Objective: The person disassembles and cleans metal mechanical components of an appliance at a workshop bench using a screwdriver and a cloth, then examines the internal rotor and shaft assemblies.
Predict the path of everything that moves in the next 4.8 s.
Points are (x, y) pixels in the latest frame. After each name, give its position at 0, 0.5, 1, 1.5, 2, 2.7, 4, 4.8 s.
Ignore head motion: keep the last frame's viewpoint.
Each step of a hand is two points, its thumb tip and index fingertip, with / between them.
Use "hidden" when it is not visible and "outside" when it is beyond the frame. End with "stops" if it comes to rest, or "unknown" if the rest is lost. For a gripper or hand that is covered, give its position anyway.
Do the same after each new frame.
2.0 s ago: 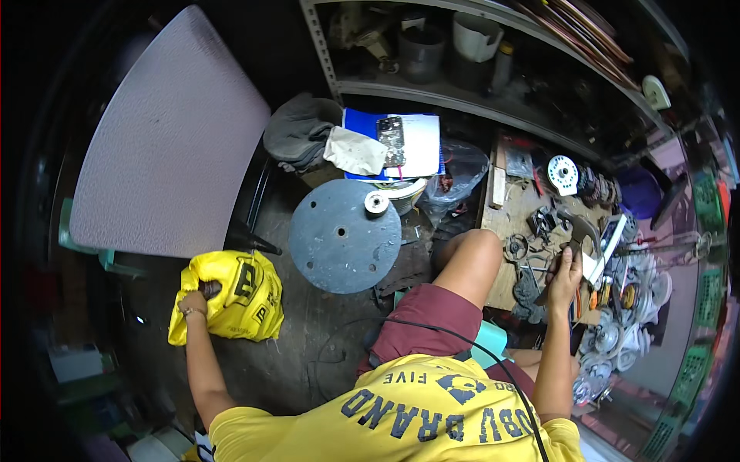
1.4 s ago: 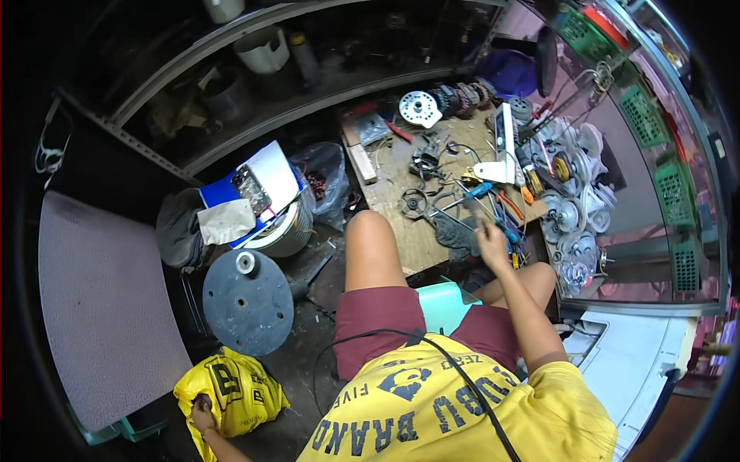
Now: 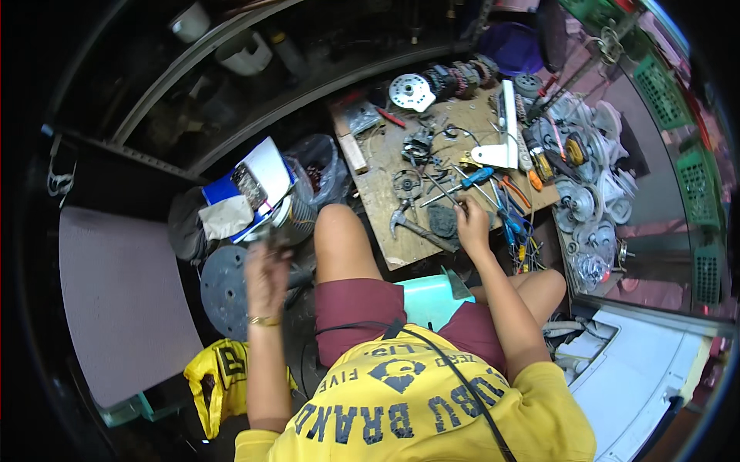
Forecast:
cylindrical metal rotor: (277, 240) (380, 223) (382, 228) (398, 233) (409, 239) (444, 244) (344, 163) (362, 173)
thin steel shaft: (443, 192) (428, 244) (426, 246) (419, 227) (409, 250) (460, 227) (354, 150) (366, 160)
black motor stator: (441, 82) (441, 82) (441, 82) (441, 82) (441, 82) (441, 82) (390, 92) (397, 130)
left hand: (265, 243)/(270, 230) (359, 229)/(378, 218) (368, 237)/(384, 222) (380, 222)/(414, 229) (405, 226)/(419, 228) (443, 235)/(453, 247) (320, 149)/(351, 157) (337, 162)/(370, 170)
right hand: (459, 210)/(460, 202) (458, 264)/(455, 253) (457, 267)/(454, 256) (432, 225)/(432, 219) (446, 222)/(452, 215) (472, 203)/(458, 203) (386, 96)/(390, 81) (406, 130)/(388, 118)

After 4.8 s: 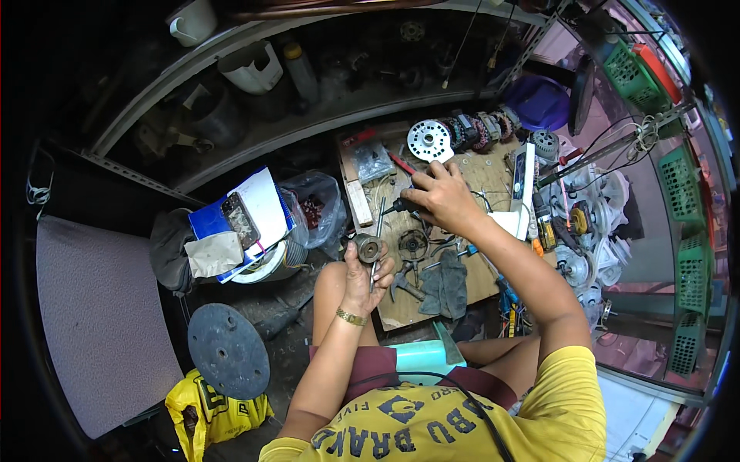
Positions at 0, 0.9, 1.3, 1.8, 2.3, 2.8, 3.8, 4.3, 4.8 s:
cylindrical metal rotor: (369, 248) (369, 248) (355, 231) (364, 220) (419, 267) (444, 304) (445, 307) (457, 279) (490, 281)
thin steel shaft: (377, 237) (376, 231) (355, 202) (367, 240) (453, 245) (489, 344) (482, 338) (475, 275) (489, 274)
black motor stator: (413, 202) (416, 203) (396, 132) (401, 145) stops
left hand: (346, 242)/(382, 253) (348, 240)/(382, 253) (342, 228)/(365, 231) (358, 222)/(367, 220) (409, 273)/(430, 260) (420, 297)/(448, 297) (423, 300)/(444, 304) (463, 284)/(455, 264) (453, 296)/(451, 275)
right hand: (425, 209)/(408, 194) (424, 216)/(411, 195) (393, 141)/(406, 125) (383, 207)/(384, 205) (482, 281)/(480, 270) (525, 350)/(525, 339) (515, 348)/(519, 340) (477, 284)/(484, 269) (478, 281)/(488, 269)

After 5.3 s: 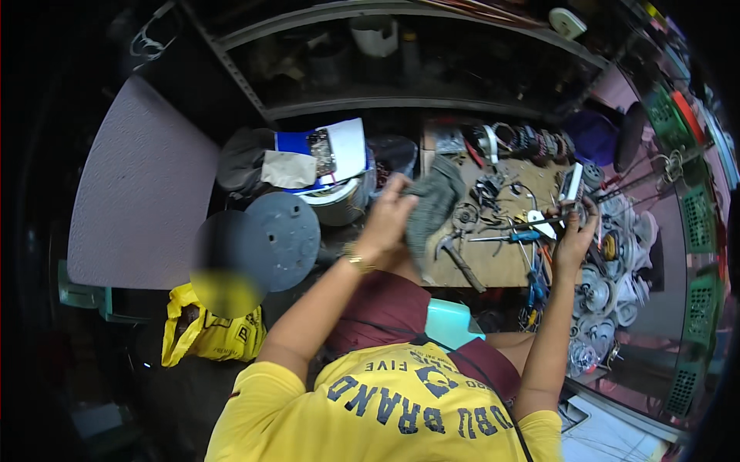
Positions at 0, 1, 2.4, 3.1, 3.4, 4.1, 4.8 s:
cylindrical metal rotor: (573, 215) (237, 196) (229, 201) (253, 196) (232, 194) (236, 206) (239, 200)
thin steel shaft: (546, 221) (232, 219) (228, 203) (254, 197) (232, 195) (235, 207) (239, 199)
gray-green cloth: (432, 204) (258, 238) (213, 253) (191, 256) (173, 267) stops
left hand: (416, 205)/(413, 196) (276, 243)/(262, 229) (276, 245)/(241, 229) (285, 247)/(248, 225) (280, 248)/(242, 225) stops
right hand: (573, 212)/(582, 201) (226, 207)/(228, 184) (220, 210)/(220, 191) (236, 197)/(240, 182) (219, 202)/(220, 183) (226, 224)/(229, 200) (143, 155)/(133, 106)

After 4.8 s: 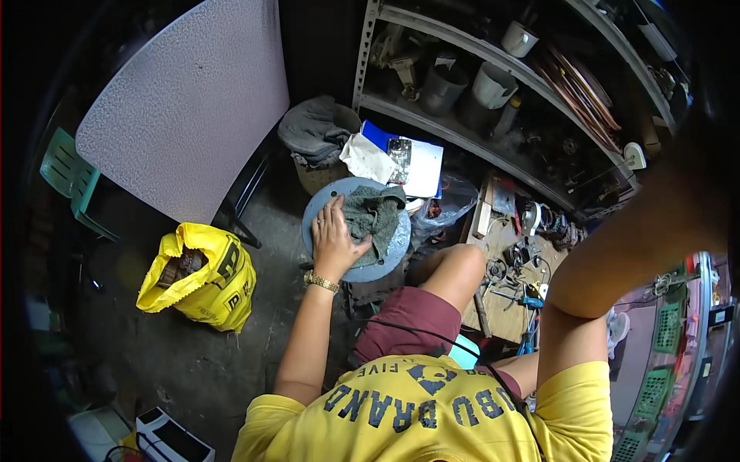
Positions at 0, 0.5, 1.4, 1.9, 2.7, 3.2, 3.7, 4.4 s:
cylindrical metal rotor: (393, 178) (400, 175) (409, 170) (413, 176) (546, 66) (388, 180) (566, 35) (383, 178)
thin steel shaft: (393, 176) (401, 173) (410, 168) (414, 175) (398, 176) (389, 176) stops
right hand: (520, 112)/(554, 76) (383, 187)/(388, 163) (392, 174)/(397, 159) (394, 178)/(401, 166) (451, 113)/(466, 82) (366, 192)/(378, 164) (468, 85)/(480, 65) (371, 185)/(377, 159)

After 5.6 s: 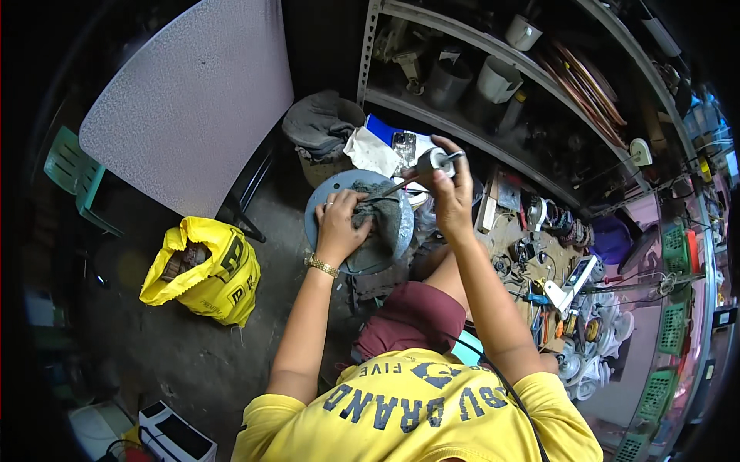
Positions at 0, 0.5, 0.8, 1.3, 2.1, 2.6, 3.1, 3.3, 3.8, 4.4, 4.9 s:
cylindrical metal rotor: (435, 165) (404, 179) (403, 170) (398, 184) (397, 187) (498, 76) (402, 186) (404, 181) (409, 180) (416, 179) (465, 160)
thin steel shaft: (405, 184) (407, 177) (407, 167) (399, 181) (400, 181) (402, 182) (404, 183) (409, 175) (414, 174) (421, 173) (415, 172)
left hand: (365, 217)/(367, 199) (351, 217)/(350, 198) (368, 227)/(369, 200) (378, 237)/(372, 191) (377, 242)/(366, 191) (372, 244)/(358, 193) (375, 241)/(363, 189) (375, 243)/(364, 191) (376, 244)/(365, 193) (374, 230)/(370, 194) (372, 233)/(364, 193)
right hand: (431, 172)/(430, 141) (395, 185)/(400, 164) (388, 181)/(397, 159) (383, 190)/(389, 169) (377, 202)/(387, 175) (437, 130)/(447, 106) (376, 200)/(387, 180) (390, 188)/(396, 167) (461, 166)/(475, 146) (396, 183)/(404, 165) (403, 186)/(413, 165)

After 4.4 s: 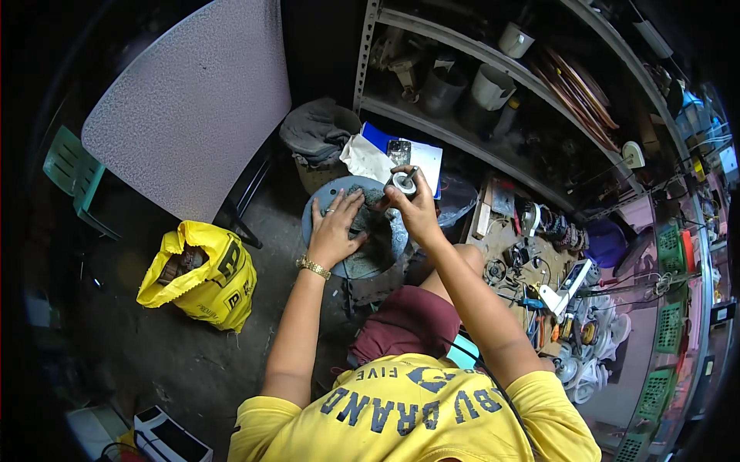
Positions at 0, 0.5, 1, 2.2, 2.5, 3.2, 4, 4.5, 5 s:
cylindrical metal rotor: (402, 185) (449, 165) (392, 181) (432, 157) (400, 201) (411, 200) (396, 179) (388, 192) (392, 181)
thin steel shaft: (407, 179) (401, 178) (396, 176) (413, 169) (403, 197) (405, 186) (406, 173) (392, 187) (396, 174)
left hand: (363, 236)/(358, 201) (361, 239)/(353, 200) (367, 236)/(356, 197) (377, 233)/(355, 202) (371, 239)/(351, 208) (371, 248)/(363, 205) (356, 229)/(351, 205) (370, 217)/(359, 206) (367, 234)/(358, 198)
right hand: (384, 189)/(391, 171) (390, 191)/(400, 171) (376, 183)/(383, 169) (405, 163)/(420, 143) (382, 209)/(393, 190) (397, 206)/(401, 198) (359, 202)/(376, 153) (355, 212)/(373, 164) (375, 184)/(378, 170)

